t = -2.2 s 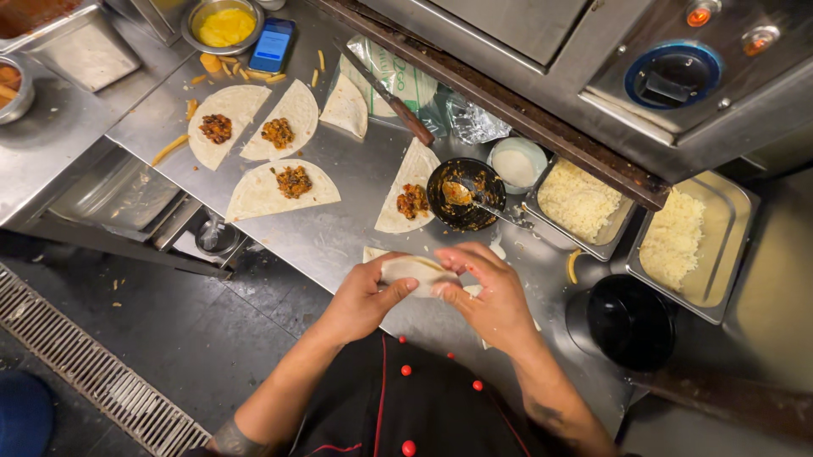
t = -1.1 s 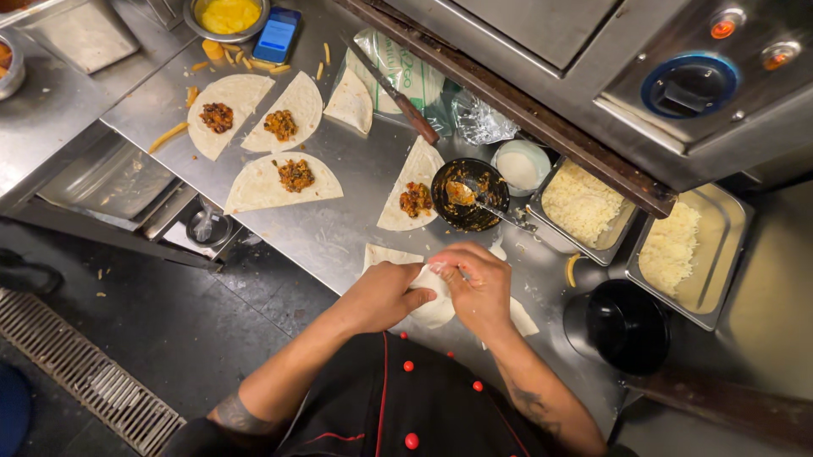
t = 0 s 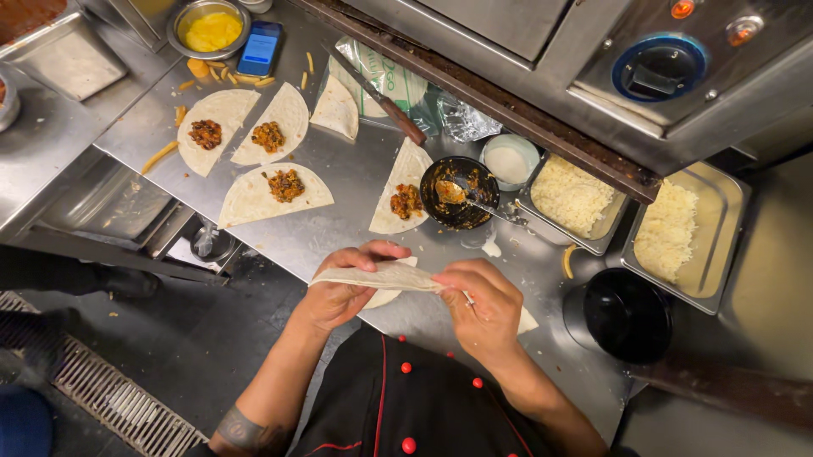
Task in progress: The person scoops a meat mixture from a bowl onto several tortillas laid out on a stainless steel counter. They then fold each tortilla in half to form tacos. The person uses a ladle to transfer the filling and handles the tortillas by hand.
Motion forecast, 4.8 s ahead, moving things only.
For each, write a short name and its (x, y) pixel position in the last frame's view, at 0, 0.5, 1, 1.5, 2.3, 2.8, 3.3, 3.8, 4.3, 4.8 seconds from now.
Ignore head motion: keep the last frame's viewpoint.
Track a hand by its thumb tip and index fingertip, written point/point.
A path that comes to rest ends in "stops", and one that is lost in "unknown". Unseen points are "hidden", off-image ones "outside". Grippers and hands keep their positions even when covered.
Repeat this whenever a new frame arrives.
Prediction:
folded filled tortilla: (385, 277) (387, 283) (397, 280) (426, 261) (395, 256) (367, 250) (382, 267) (389, 239) (339, 215) (314, 210)
left hand: (363, 286)/(370, 269) (379, 293)/(383, 277) (401, 289)/(409, 271) (418, 271)/(418, 257) (363, 256)/(365, 253) (337, 262)/(336, 261) (351, 259)/(353, 255) (354, 253)/(355, 221) (318, 212)/(316, 202) (303, 205)/(297, 199)
right hand: (437, 283)/(439, 272) (428, 290)/(432, 277) (437, 287)/(437, 277) (441, 251)/(442, 243) (420, 229)/(418, 222) (375, 218)/(371, 212) (395, 248)/(394, 242) (423, 235)/(419, 227) (362, 202)/(360, 195) (330, 207)/(329, 202)

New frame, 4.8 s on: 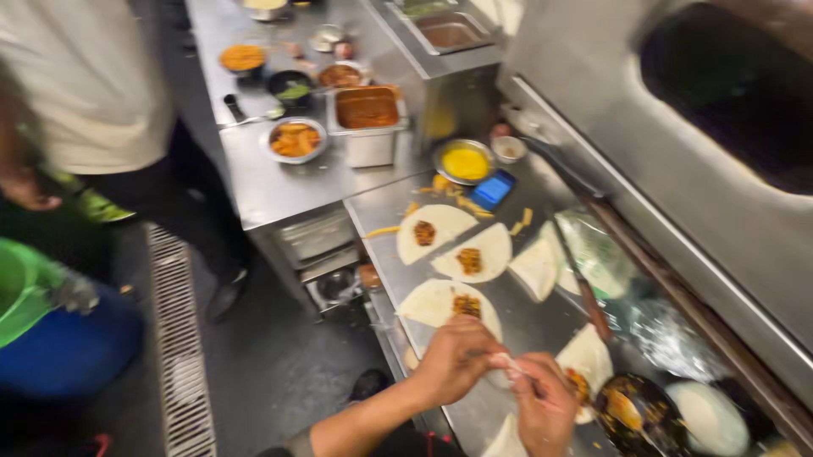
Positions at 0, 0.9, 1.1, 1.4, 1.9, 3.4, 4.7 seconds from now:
folded filled tortilla: (503, 368) (502, 371) (508, 374) (485, 381) (491, 393) (498, 379) (486, 379)
left hand: (505, 365)/(502, 356) (490, 374)/(490, 362) (490, 376)/(490, 362) (484, 407)/(495, 363) (488, 402)/(498, 380) (496, 394)/(503, 370) (489, 400)/(497, 367)
right hand: (512, 369)/(513, 364) (523, 377)/(527, 367) (517, 386)/(525, 374) (506, 383)/(513, 375) (673, 393)/(726, 400) (529, 403)/(540, 363) (498, 390)/(501, 355)

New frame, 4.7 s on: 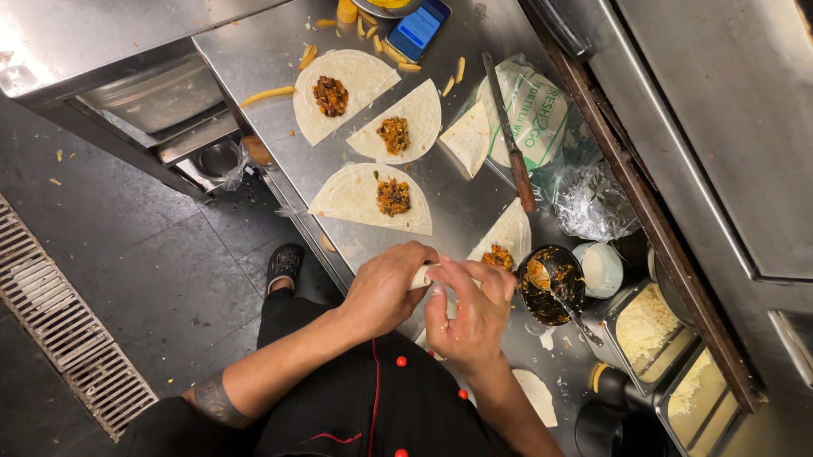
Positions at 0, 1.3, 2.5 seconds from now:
folded filled tortilla: (424, 275) (411, 286) (419, 278)
left hand: (425, 289)/(433, 259) (425, 299)/(428, 278) (425, 291)/(430, 272)
right hand: (438, 288)/(445, 259) (421, 286)/(418, 277) (438, 266)/(437, 260)

